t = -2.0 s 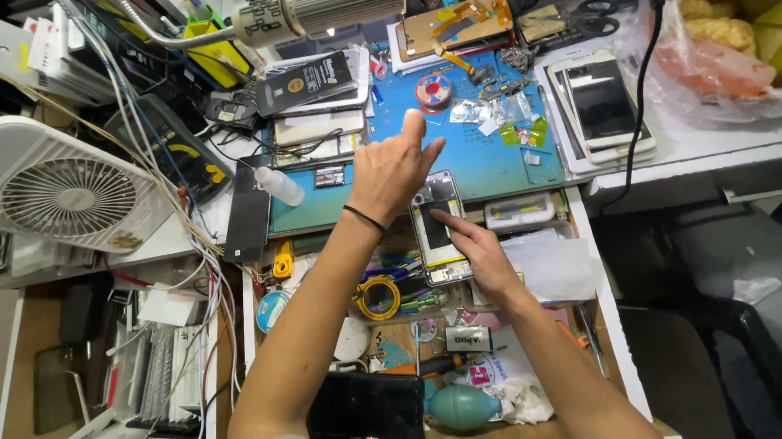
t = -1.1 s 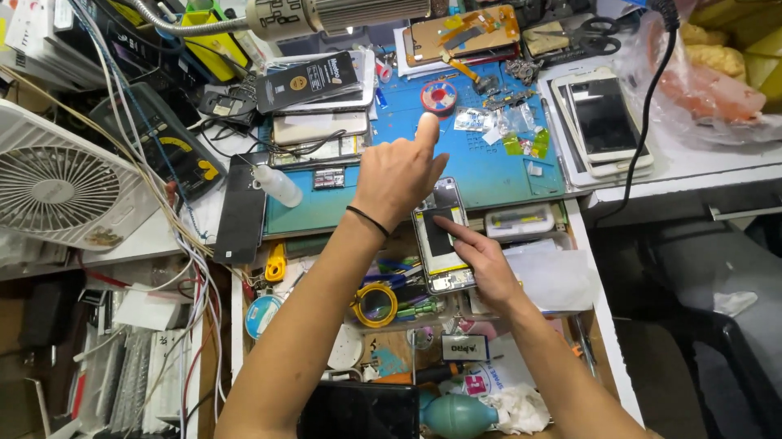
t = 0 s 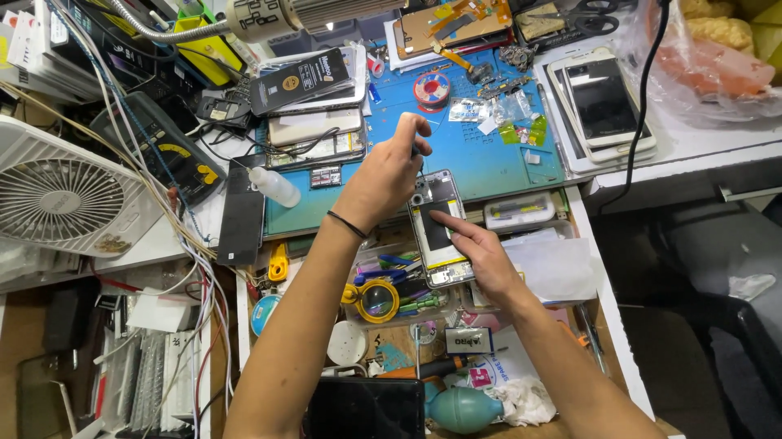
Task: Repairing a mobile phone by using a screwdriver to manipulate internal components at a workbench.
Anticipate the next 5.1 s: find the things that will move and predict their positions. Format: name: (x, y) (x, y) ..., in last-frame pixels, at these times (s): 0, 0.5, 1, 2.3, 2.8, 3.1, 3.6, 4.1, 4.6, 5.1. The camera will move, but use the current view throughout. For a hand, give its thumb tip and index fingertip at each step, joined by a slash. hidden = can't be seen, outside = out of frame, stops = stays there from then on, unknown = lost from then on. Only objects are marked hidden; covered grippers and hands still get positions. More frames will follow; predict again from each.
left hand: (414, 162)/(426, 135) (412, 161)/(423, 133) (414, 158)/(426, 133) (412, 153)/(426, 127) (410, 169)/(417, 174) (414, 170)/(420, 175) (416, 170)/(422, 181) (414, 165)/(428, 170) (420, 169)/(422, 171) (417, 167)/(417, 172)

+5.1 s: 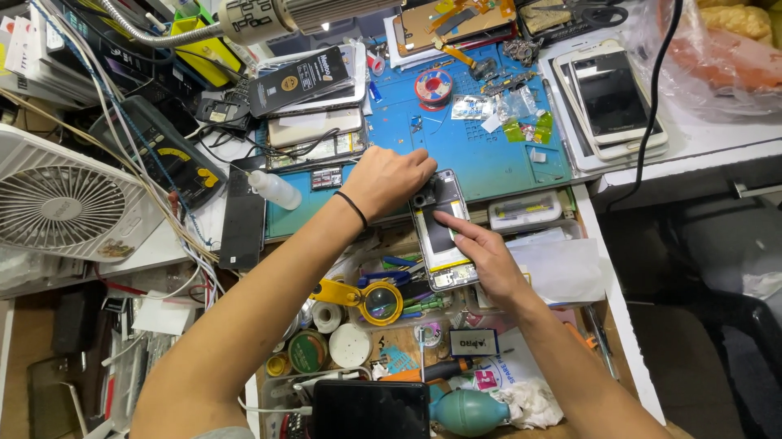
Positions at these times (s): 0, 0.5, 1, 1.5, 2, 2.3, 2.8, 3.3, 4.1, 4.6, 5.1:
small precision screwdriver: hidden hidden hidden hidden hidden hidden (402, 155) (339, 193) (401, 184) hidden hidden
left hand: (416, 167)/(417, 172) (417, 169)/(418, 174) (419, 167)/(420, 169) (409, 164)/(410, 171) (412, 164)/(415, 173) (417, 168)/(418, 176) (395, 153)/(395, 152) (340, 198)/(343, 187) (391, 186)/(396, 181) (404, 173)/(398, 182) (402, 174)/(402, 181)

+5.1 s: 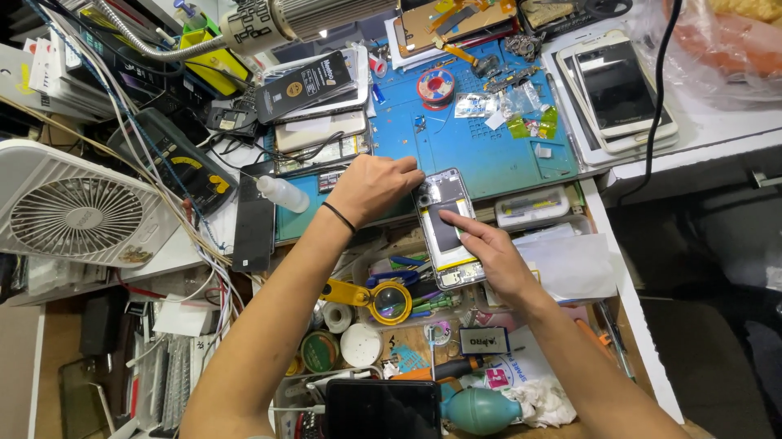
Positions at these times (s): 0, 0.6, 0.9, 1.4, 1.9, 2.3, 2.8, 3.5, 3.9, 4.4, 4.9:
small precision screwdriver: hidden hidden hidden hidden (356, 166) (345, 188) (340, 194) (351, 216) (359, 219) stops
left hand: (408, 175)/(407, 182) (411, 173)/(412, 179) (409, 177)/(410, 182) (406, 175)/(407, 179) (351, 181)/(352, 168) (343, 196)/(344, 194) (341, 203)/(341, 204) (344, 225)/(348, 206) (350, 231)/(358, 196) (352, 228)/(360, 189) (351, 226)/(362, 185)

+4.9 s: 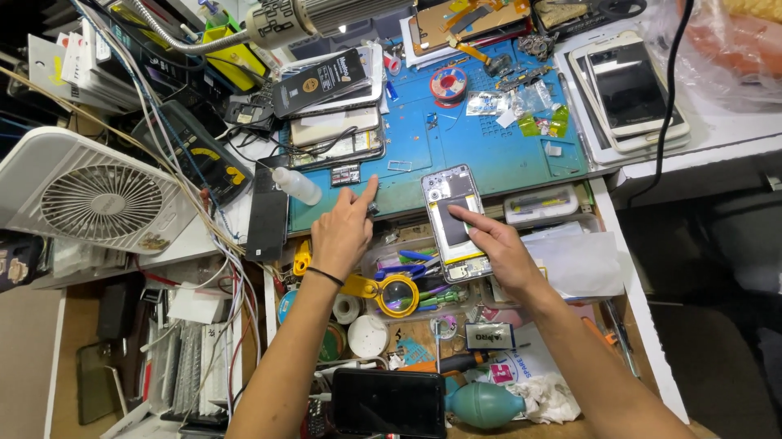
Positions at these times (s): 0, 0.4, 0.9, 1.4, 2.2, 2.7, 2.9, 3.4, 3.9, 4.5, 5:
small precision screwdriver: (373, 209) (324, 182) (338, 202) (340, 203) (347, 204) (347, 206) (346, 207) (367, 184) (428, 170) (433, 167) (437, 165)
left hand: (362, 220)/(374, 179) (331, 201)/(320, 157) (348, 206)/(336, 180) (351, 210)/(342, 186) (355, 209)/(347, 187) (354, 210)/(348, 189) (355, 211)/(348, 189) (384, 186)/(368, 164) (436, 173)/(435, 152) (440, 168)/(441, 144) (456, 161)/(443, 150)
right hand: (473, 231)/(453, 205) (471, 245)/(445, 239) (468, 239)/(444, 222) (467, 242)/(442, 230) (468, 242)/(442, 230) (465, 239)/(442, 230) (465, 238)/(442, 226) (465, 237)/(442, 218) (471, 231)/(451, 210) stops

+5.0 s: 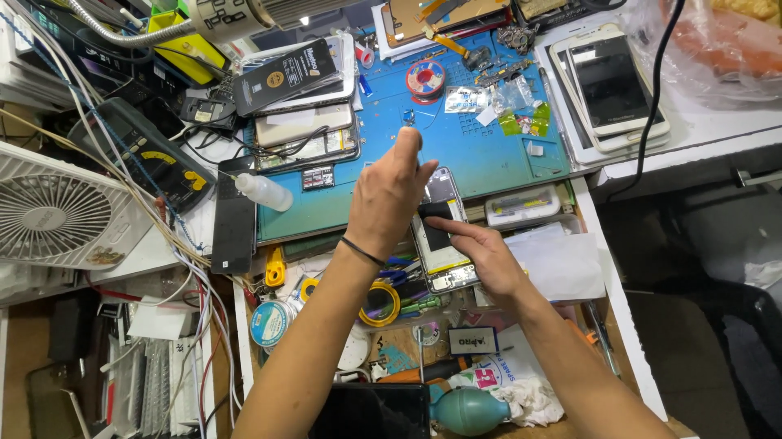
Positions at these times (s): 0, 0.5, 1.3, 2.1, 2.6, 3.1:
left hand: (434, 164)/(420, 152) (427, 173)/(428, 154) (447, 154)/(418, 145) (446, 158)/(419, 136) (441, 166)/(427, 139) (418, 162)/(429, 142)

